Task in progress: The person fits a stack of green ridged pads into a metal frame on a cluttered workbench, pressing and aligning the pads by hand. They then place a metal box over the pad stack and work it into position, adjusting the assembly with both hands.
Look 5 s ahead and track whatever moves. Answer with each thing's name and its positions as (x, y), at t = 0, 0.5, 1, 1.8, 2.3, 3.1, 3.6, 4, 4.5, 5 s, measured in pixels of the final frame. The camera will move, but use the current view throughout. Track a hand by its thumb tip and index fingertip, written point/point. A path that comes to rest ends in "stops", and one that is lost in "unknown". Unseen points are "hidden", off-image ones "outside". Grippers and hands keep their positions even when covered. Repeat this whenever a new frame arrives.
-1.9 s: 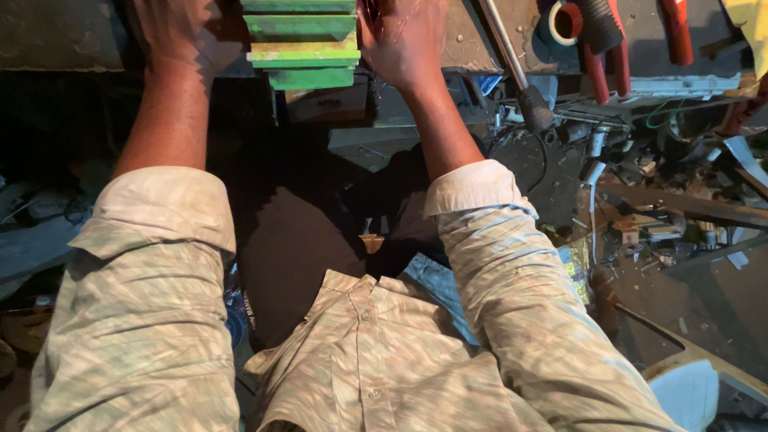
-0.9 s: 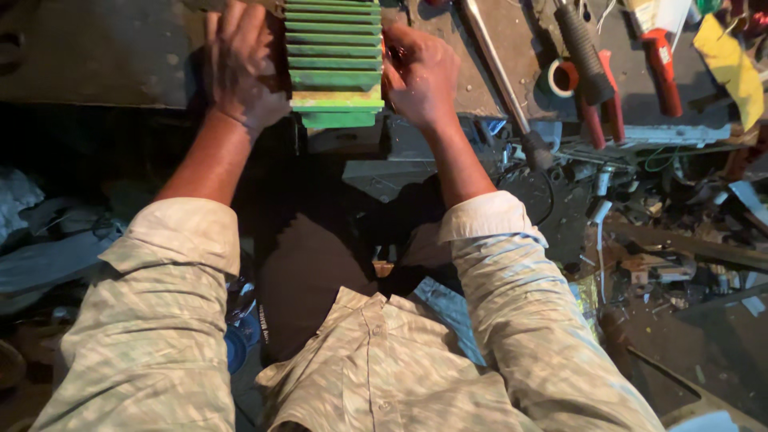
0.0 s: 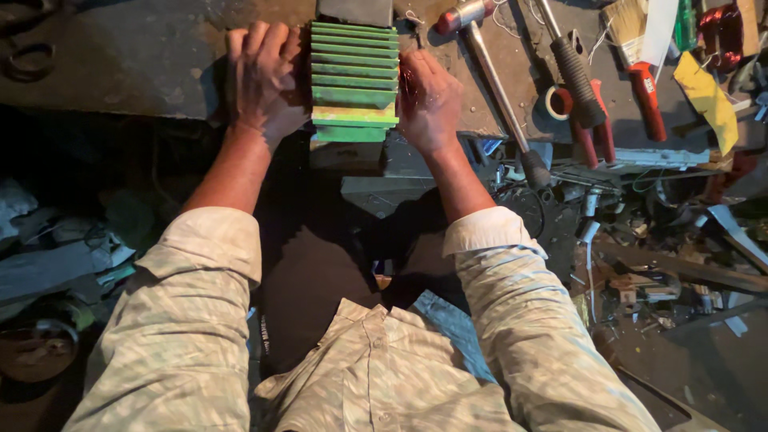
green ridged pad stack: (354, 79) (343, 68) (349, 69) (346, 78) (354, 86) (363, 96) (354, 102) (353, 103) (353, 105) (346, 103)
left hand: (319, 62)/(302, 48) (299, 44)/(282, 31) (322, 42)/(309, 15) (301, 64)/(321, 64) (315, 71)/(335, 67) (324, 78)/(344, 79) (311, 89)/(332, 82) (307, 80)/(330, 82) (331, 77)/(338, 93) (326, 77)/(327, 96)
right hand: (401, 76)/(400, 60) (383, 64)/(387, 53) (408, 96)/(405, 56) (399, 71)/(391, 81) (400, 70)/(393, 86) (405, 84)/(410, 105) (403, 94)/(394, 111) (395, 104)/(384, 101) (382, 112)/(375, 99) (374, 112)/(370, 105)

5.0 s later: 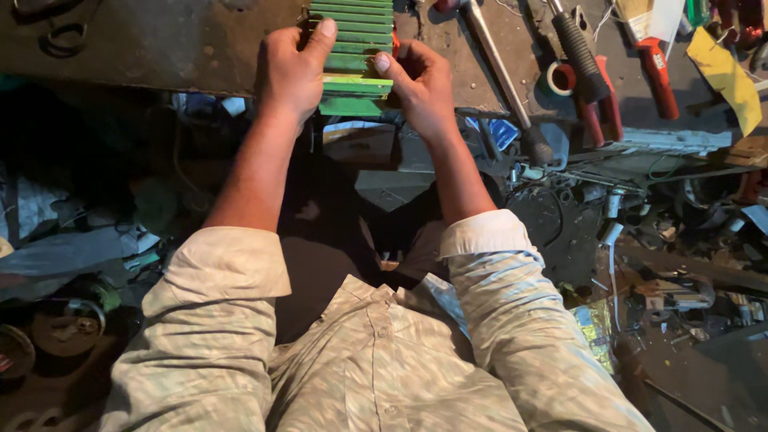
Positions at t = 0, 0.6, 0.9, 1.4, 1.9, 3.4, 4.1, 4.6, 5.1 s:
left hand: (332, 21)/(334, 47) (304, 18)/(320, 45) (310, 39)/(328, 39) (299, 41)/(311, 48) (300, 43)/(289, 36) (313, 35)/(307, 23) (314, 41)/(307, 26) (317, 43)/(306, 21) (320, 41)/(301, 5)
right hand: (381, 55)/(378, 53) (399, 58)/(386, 55) (399, 55)/(389, 56) (390, 58)/(383, 61) (400, 49)/(402, 44) (396, 49)/(397, 44) (401, 55)/(396, 45) (391, 42)/(397, 34) (393, 41)/(401, 31)

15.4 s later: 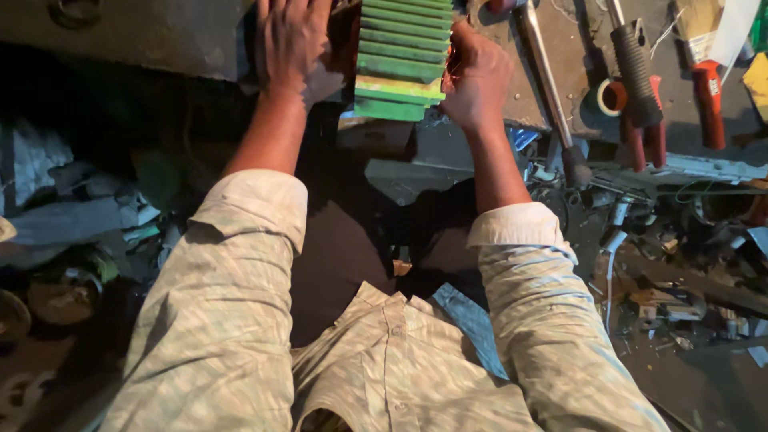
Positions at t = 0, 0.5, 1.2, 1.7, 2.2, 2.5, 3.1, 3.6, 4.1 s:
right hand: (428, 48)/(443, 47) (430, 49)/(439, 38) (430, 45)/(445, 47) (433, 45)/(441, 34) stops

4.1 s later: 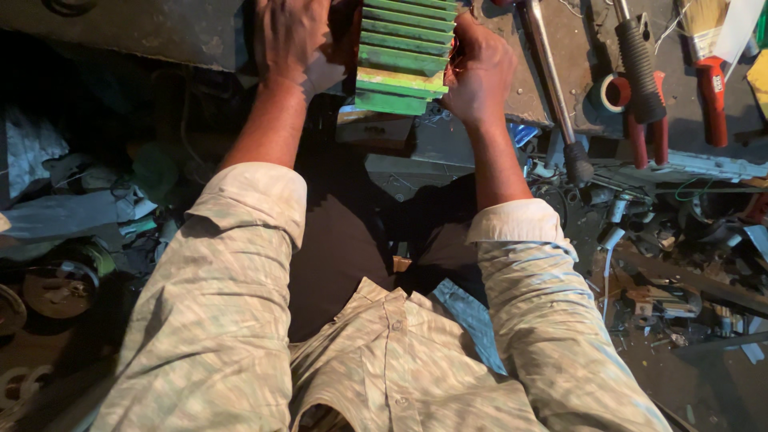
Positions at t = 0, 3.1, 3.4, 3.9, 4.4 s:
left hand: (332, 20)/outside (332, 39)/(328, 19) (334, 34)/(329, 13) (333, 38)/(329, 17) (335, 40)/(331, 19)

